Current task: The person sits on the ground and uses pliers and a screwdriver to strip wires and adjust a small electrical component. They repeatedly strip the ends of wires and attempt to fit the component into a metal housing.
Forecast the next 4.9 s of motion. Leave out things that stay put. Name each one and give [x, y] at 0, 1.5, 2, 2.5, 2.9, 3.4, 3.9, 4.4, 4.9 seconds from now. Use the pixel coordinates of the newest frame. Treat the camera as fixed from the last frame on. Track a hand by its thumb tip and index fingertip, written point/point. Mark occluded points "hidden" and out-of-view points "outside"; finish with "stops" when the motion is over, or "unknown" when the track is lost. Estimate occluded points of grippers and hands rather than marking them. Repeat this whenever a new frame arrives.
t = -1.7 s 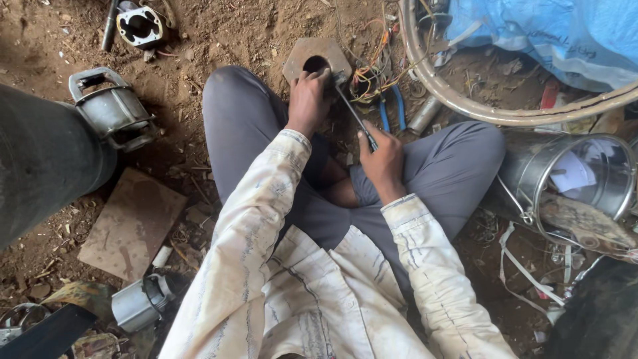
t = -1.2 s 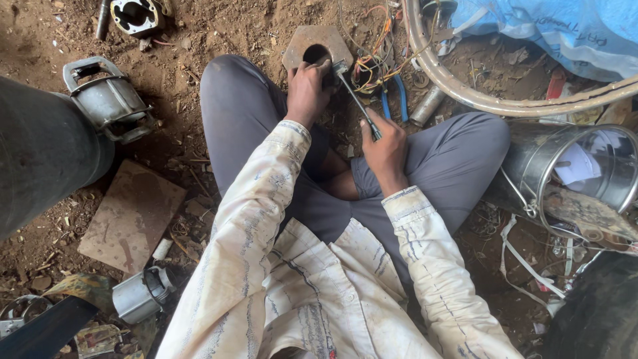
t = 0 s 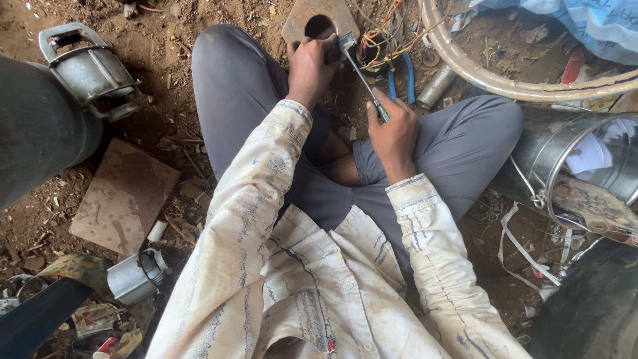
screwdriver with dark green handle: [371, 93] [363, 76] [364, 62] [365, 72] [367, 63] [364, 63] [371, 75] [386, 54] [353, 69]
small electrical component with metal bracket: [342, 44] [342, 41] [341, 40] [340, 40] [341, 39] [338, 36] [340, 40] [344, 37] [331, 61]
left hand: [341, 66]/[337, 39] [337, 63]/[335, 38] [336, 62]/[333, 41] [336, 61]/[333, 39] [335, 60]/[332, 36] [336, 57]/[331, 31] [335, 61]/[333, 39] [340, 51]/[333, 27] [341, 77]/[325, 64]
right hand: [371, 103]/[375, 88] [363, 88]/[366, 81] [364, 69]/[366, 65] [365, 82]/[367, 77] [372, 73]/[375, 64] [368, 69]/[373, 66] [376, 85]/[377, 77] [389, 65]/[382, 74] [354, 68]/[355, 68]

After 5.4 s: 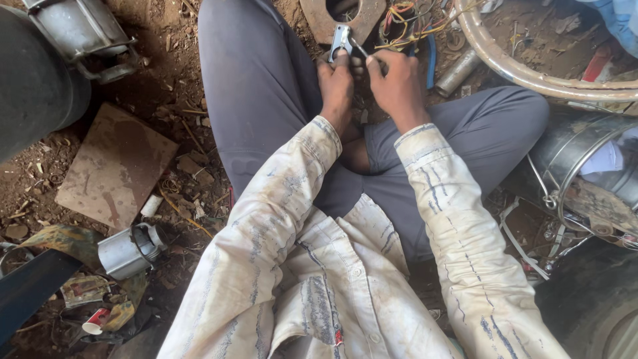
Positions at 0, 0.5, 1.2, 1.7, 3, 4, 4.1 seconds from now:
screwdriver with dark green handle: [369, 58] [356, 52] [348, 50] [344, 50] hidden hidden hidden
small electrical component with metal bracket: [341, 42] [333, 39] [333, 40] [333, 40] [331, 42] stops
left hand: [342, 51]/[340, 55] [338, 49]/[327, 53] [332, 53]/[324, 54] [331, 52]/[319, 49] [327, 52]/[322, 49] stops
right hand: [367, 58]/[371, 58] [351, 50]/[361, 51] [350, 54]/[346, 45] [348, 54]/[350, 50] [353, 61]/[357, 60] [348, 56]/[354, 61] [347, 55]/[352, 59]

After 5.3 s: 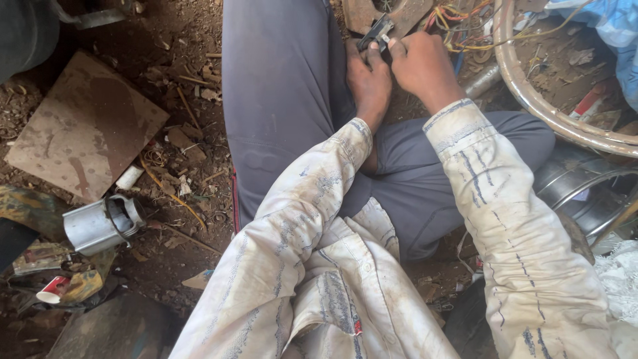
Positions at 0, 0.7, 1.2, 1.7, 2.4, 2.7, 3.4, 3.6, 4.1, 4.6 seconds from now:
screwdriver with dark green handle: hidden hidden hidden hidden hidden [407, 50] [413, 64] [415, 67] [420, 77] [425, 97]
small electrical component with metal bracket: [378, 33] [377, 33] [375, 33] [375, 33] [370, 43] [368, 38] [378, 34] [376, 35] [380, 36] [404, 29]
left hand: [373, 44]/[365, 41] [372, 45]/[367, 41] [371, 44]/[365, 39] [371, 44]/[367, 39] [373, 47]/[371, 42] [370, 46]/[363, 43] [374, 45]/[364, 40] [373, 44]/[355, 33] [375, 45]/[365, 40] [395, 35]/[390, 32]
right hand: [390, 41]/[398, 53] [388, 41]/[397, 49] [389, 39]/[397, 59] [381, 45]/[398, 49] [383, 49]/[390, 50] [416, 35]/[420, 56] [387, 39]/[394, 56] [386, 40]/[392, 67] [396, 40]/[408, 66] [420, 36]/[416, 42]

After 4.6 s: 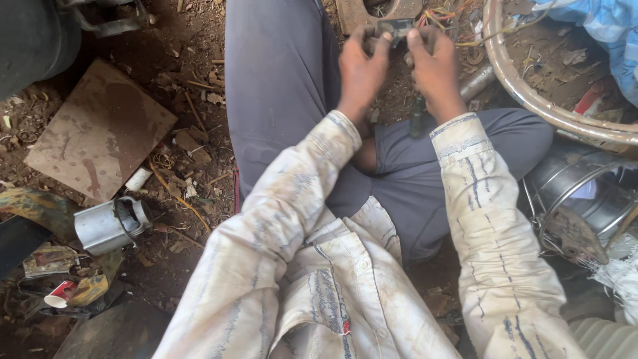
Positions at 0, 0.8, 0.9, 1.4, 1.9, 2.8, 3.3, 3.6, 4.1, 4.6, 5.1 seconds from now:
screwdriver with dark green handle: [419, 95] [410, 63] [407, 65] [418, 93] [413, 51] [394, 38] hidden hidden hidden hidden hidden
small electrical component with metal bracket: [395, 30] [393, 29] [388, 34] [387, 31] [388, 32] [383, 32] [380, 31] stops
left hand: [387, 35]/[381, 33] [379, 45]/[377, 47] [377, 41]/[377, 46] [385, 41]/[378, 49] [377, 39]/[372, 41] [376, 38]/[371, 42] [374, 37]/[369, 36] [371, 37]/[369, 34] [373, 34]/[368, 32] [373, 36]/[368, 36] [375, 40]/[370, 40]
right hand: [410, 35]/[408, 42] [387, 39]/[389, 49] [385, 46]/[383, 53] [415, 37]/[408, 66] [408, 49]/[400, 63] [394, 41]/[398, 47] [391, 40]/[397, 44] [389, 36]/[397, 39] [388, 29]/[394, 39] [389, 36]/[401, 42] [387, 30]/[391, 47]

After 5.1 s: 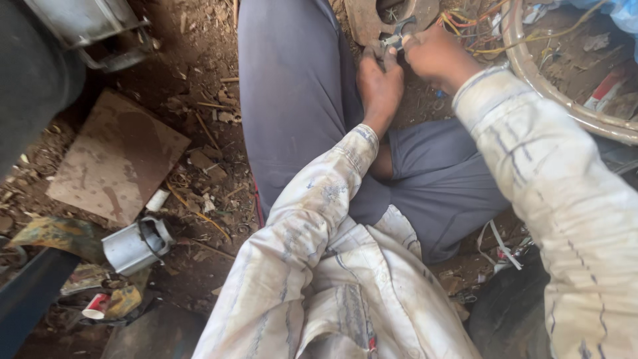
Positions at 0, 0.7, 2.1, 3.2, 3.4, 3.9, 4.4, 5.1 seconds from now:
screwdriver with dark green handle: hidden hidden hidden [441, 164] [440, 168] [472, 189] [552, 224] [552, 224]
small electrical component with metal bracket: [393, 40] [389, 45] [417, 84] [397, 89] [398, 94] [407, 90] [415, 92] [408, 88]
left hand: [391, 52]/[385, 51] [389, 54]/[383, 59] [405, 81]/[405, 81] [400, 103]/[394, 94] [403, 106]/[397, 100] [401, 100]/[393, 90] [398, 86]/[396, 86] [403, 92]/[399, 76]
right hand: [403, 41]/[407, 57] [406, 52]/[414, 58] [426, 96]/[456, 75] [390, 94]/[396, 81] [390, 96]/[395, 83] [410, 98]/[414, 85] [435, 104]/[435, 95] [416, 96]/[407, 88]

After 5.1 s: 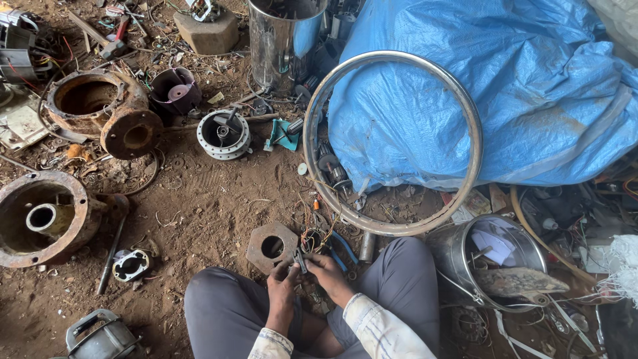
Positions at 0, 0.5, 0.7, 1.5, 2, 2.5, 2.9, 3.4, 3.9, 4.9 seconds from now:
small electrical component with metal bracket: [300, 261] [300, 265] [299, 265] [289, 269] [291, 265] [306, 263] [308, 263] [296, 258] [291, 264] [294, 271]
left hand: [296, 265]/[294, 258] [294, 258]/[291, 259] [294, 255]/[294, 260] [269, 258]/[290, 253] [269, 250]/[295, 256] [290, 247]/[312, 251] [307, 254]/[305, 253] [252, 272]/[257, 264] [251, 272]/[252, 264] [290, 271]/[298, 276]
right hand: [306, 262]/[299, 261] [303, 271]/[301, 266] [302, 273]/[299, 269] [331, 251]/[324, 251] [321, 251]/[323, 251] [315, 256]/[317, 254] [316, 259]/[315, 257] [296, 261]/[292, 252] [288, 273]/[287, 261] [298, 268]/[293, 266]

